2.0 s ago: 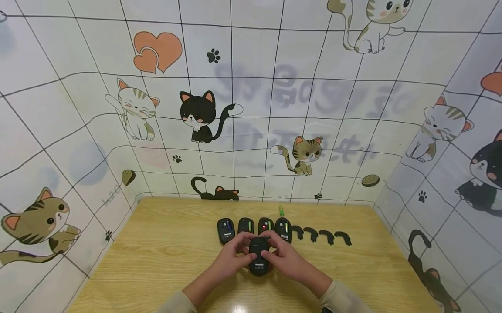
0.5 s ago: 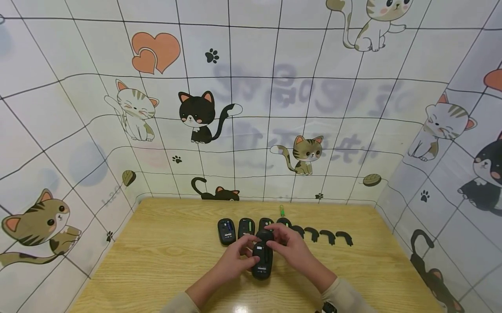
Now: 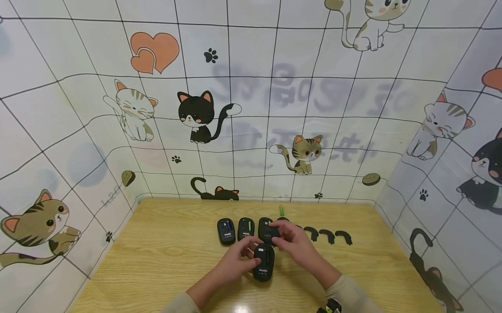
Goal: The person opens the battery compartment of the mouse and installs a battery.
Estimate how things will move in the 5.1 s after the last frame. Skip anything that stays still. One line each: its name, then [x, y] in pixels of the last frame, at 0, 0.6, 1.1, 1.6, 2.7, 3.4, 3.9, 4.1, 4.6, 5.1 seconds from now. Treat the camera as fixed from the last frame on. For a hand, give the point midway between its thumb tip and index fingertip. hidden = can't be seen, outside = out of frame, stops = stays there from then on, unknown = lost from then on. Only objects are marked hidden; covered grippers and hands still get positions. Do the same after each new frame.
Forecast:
black battery cover: [271, 231] [290, 227] [310, 226] [326, 227] [358, 229] [359, 233] stops
right hand: [274, 233] [294, 228] [313, 227] [330, 227] [363, 229] [365, 233] [364, 233] [364, 233] [363, 229] [335, 219]

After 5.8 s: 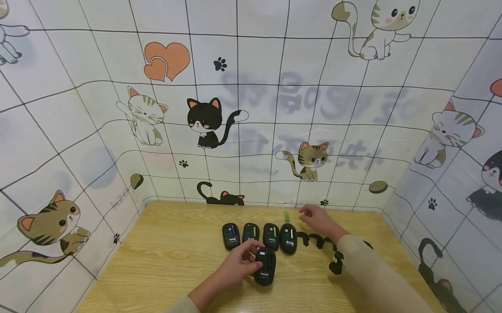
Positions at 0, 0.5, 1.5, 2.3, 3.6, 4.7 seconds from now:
green battery: [286, 217] [286, 217] [288, 214] [294, 210] [280, 234] [272, 252]
right hand: [303, 215] [292, 213] [289, 215] [296, 208] [282, 230] [273, 247]

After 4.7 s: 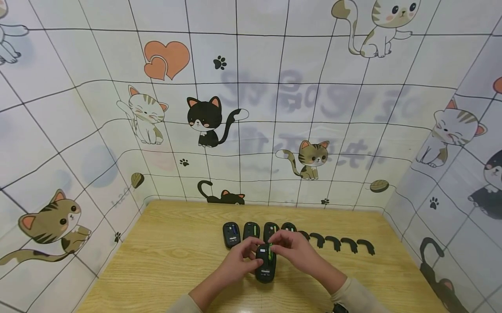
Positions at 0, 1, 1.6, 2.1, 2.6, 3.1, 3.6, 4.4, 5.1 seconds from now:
black wireless mouse: [266, 263] [266, 263] [264, 262] [266, 261] [266, 261] [265, 261] [264, 258] [264, 255] [252, 252]
green battery: [271, 251] [270, 257] [269, 258] [270, 256] [271, 256] [270, 256] [268, 253] [268, 249] [257, 246]
left hand: [267, 254] [267, 253] [265, 253] [266, 252] [267, 253] [266, 252] [264, 249] [264, 252] [254, 252]
right hand: [273, 246] [271, 252] [272, 251] [270, 247] [270, 247] [270, 247] [267, 254] [268, 254] [257, 251]

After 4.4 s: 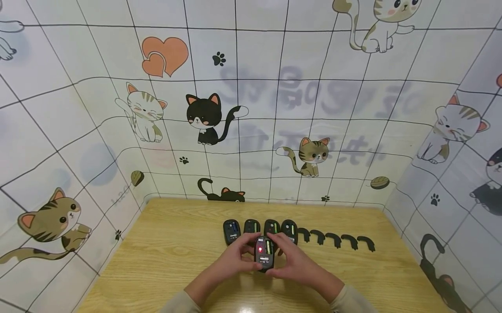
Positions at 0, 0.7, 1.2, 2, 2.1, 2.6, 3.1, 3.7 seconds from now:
black wireless mouse: [264, 253] [252, 249] [239, 245] [219, 237] [217, 237] [212, 233] stops
green battery: [268, 247] [257, 243] [244, 238] [222, 231] [221, 230] [217, 227] [214, 226] [212, 228]
left hand: [265, 249] [255, 250] [242, 245] [222, 238] [220, 237] [215, 234] [212, 233] [211, 235]
right hand: [269, 251] [257, 248] [243, 246] [222, 239] [222, 238] [217, 234] stops

